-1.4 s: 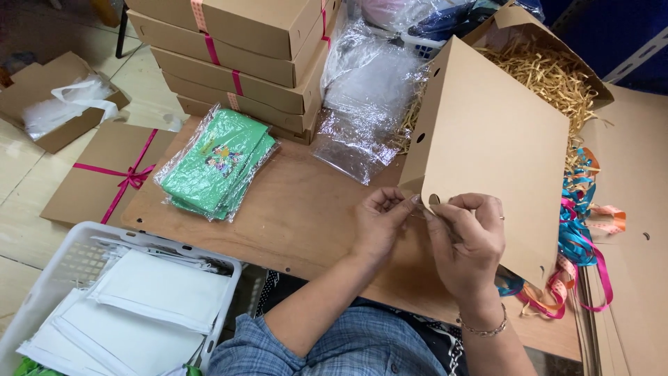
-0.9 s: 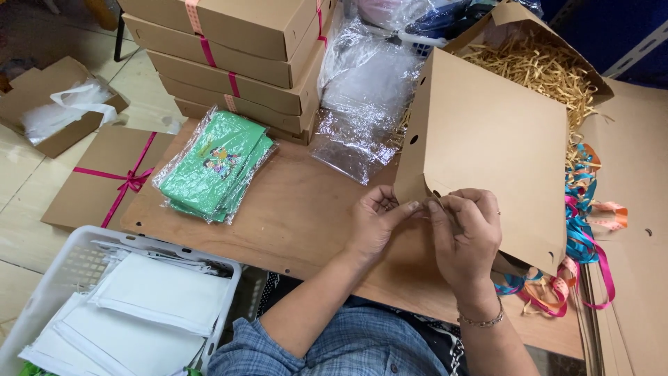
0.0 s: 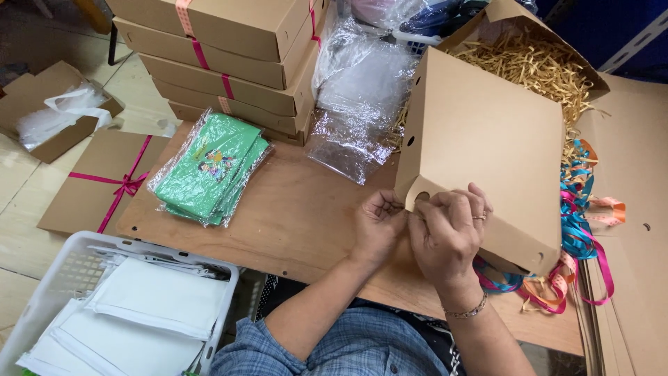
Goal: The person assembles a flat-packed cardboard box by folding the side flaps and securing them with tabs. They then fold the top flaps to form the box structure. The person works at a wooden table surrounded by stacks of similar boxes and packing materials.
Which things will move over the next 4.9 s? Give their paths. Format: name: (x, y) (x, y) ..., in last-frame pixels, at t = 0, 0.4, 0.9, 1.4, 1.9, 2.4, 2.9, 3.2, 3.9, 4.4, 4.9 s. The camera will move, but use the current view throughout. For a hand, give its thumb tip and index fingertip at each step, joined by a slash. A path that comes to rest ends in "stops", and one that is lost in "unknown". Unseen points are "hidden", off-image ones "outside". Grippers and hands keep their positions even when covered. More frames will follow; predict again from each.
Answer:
brown cardboard box with hinged lid: (483, 155) (484, 156) (485, 159) (490, 163) (485, 161) (483, 161) (475, 158) (475, 160) (473, 158) (475, 155) (467, 165)
left hand: (415, 210)/(409, 197) (418, 212)/(410, 198) (415, 213)/(407, 198) (416, 211)/(407, 202) (413, 211)/(407, 200) (404, 207)/(402, 197) (397, 191)/(388, 197) (395, 189)/(382, 200) (385, 197)/(378, 193) (376, 192)/(375, 187) (353, 178)/(357, 180)
right hand: (421, 200)/(420, 209) (424, 197)/(425, 203) (414, 202)/(418, 204) (418, 198)/(418, 199) (410, 204)/(415, 206) (404, 204)/(409, 203) (430, 198)/(432, 198) (422, 201)/(426, 199) (416, 208)/(428, 216) (407, 205)/(425, 214) (401, 218)/(412, 223)

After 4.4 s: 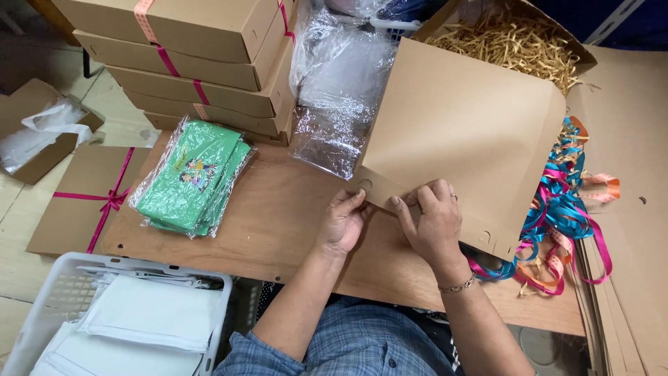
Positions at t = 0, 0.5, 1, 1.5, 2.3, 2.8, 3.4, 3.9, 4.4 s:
brown cardboard box with hinged lid: (459, 144) (452, 154) (445, 163) (457, 166) (368, 126) (367, 124) (359, 144) (350, 146) (356, 152)
left hand: (362, 189)/(361, 184) (339, 176)/(344, 177) (356, 182)/(325, 187) (366, 227)/(310, 159) (297, 162)/(303, 166) (290, 144)/(295, 150) (269, 136)/(280, 143) (296, 166)/(266, 159) (282, 145)/(275, 147)
right hand: (394, 200)/(413, 208) (390, 213)/(401, 218) (516, 220)/(521, 216) (551, 221)/(555, 200) (502, 199)/(536, 186) (499, 219)/(498, 222) (434, 306)/(437, 314) (482, 235)/(490, 224) (456, 264)/(460, 262)

